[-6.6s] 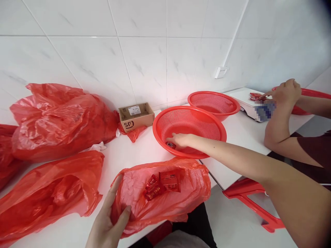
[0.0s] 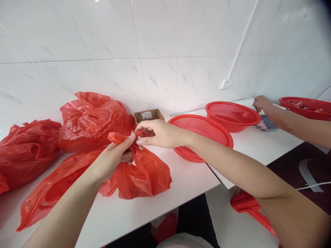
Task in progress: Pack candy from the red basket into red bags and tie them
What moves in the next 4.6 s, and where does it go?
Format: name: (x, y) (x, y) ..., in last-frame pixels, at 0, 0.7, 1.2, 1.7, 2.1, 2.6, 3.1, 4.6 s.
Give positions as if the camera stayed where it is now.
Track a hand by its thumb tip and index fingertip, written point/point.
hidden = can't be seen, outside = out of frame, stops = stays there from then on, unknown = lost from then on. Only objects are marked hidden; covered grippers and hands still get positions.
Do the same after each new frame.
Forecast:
red plastic bag: (142, 172) (151, 176) (150, 166) (155, 186) (151, 185) (151, 177) (148, 179) (147, 191)
right hand: (137, 141)/(136, 139) (142, 148)/(134, 144) (167, 137)/(168, 143) (133, 151)/(137, 157) (145, 151)/(143, 149) (153, 171)/(152, 168) (151, 170)/(145, 162) (146, 186)/(146, 171)

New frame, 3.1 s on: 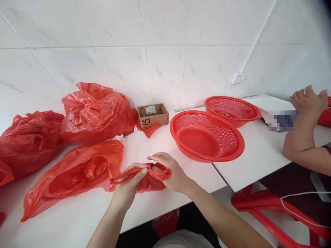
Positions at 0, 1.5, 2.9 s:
red plastic bag: (151, 179) (151, 193) (155, 193)
right hand: (154, 169)/(148, 160) (149, 187)/(149, 171) (158, 177)/(159, 180)

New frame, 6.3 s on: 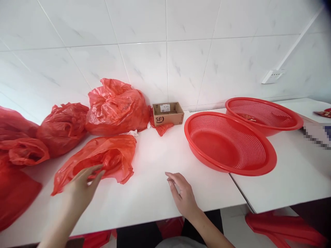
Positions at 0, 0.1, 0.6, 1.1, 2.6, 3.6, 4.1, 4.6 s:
red plastic bag: hidden hidden hidden (40, 210) (168, 176) (143, 197) (166, 201) (188, 204)
long red bag of spare bags: (98, 160) (98, 160) (101, 168) (96, 160) (86, 164) stops
red plastic basket: (263, 116) (263, 116) (263, 116) (263, 116) (263, 116) (263, 116) (266, 111) (276, 94)
left hand: (106, 169)/(104, 161) (114, 166)/(108, 156) (105, 170)/(104, 169) (48, 202)/(55, 196) (155, 193)/(156, 177) (110, 188)/(111, 184) unknown
right hand: (172, 183)/(165, 176) (172, 183)/(167, 172) (126, 184)/(122, 160) (125, 155)/(123, 143) (183, 157)/(183, 157) (177, 204)/(164, 188) (256, 124)/(254, 119) (272, 114)/(266, 111)

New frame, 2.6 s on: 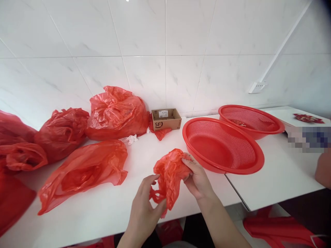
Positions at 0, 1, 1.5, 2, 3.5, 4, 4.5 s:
red plastic bag: (170, 176) (146, 199) (168, 201) (189, 204) (168, 202) (158, 196) (150, 195)
red plastic basket: (250, 121) (250, 121) (252, 117) (258, 103) (253, 129) stops
red and gold candy packet: hidden hidden hidden hidden (196, 146) (189, 136) (169, 176)
left hand: (158, 194)/(158, 179) (114, 190)/(114, 186) unknown
right hand: (183, 158)/(183, 159) (179, 203)/(165, 190) (246, 128)/(244, 124) (258, 120)/(254, 117) (193, 150)/(188, 142) (192, 140)/(188, 138) (173, 183)/(170, 182)

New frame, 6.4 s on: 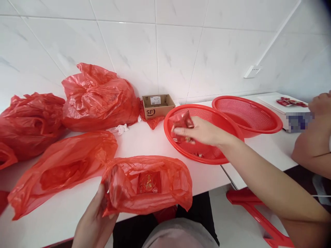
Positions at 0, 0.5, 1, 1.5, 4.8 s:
red plastic bag: (147, 185) (141, 185) (144, 183) (144, 184) (113, 160)
handful of wrapped candies: (182, 124) (137, 179) (137, 180) (138, 179) (128, 166)
few wrapped candies: (176, 140) (176, 140) (176, 140) (186, 140) hidden
right hand: (173, 133)/(175, 137) (144, 170)/(143, 164) (179, 139)/(176, 132) (280, 70)/(265, 103) (191, 122)/(178, 126)

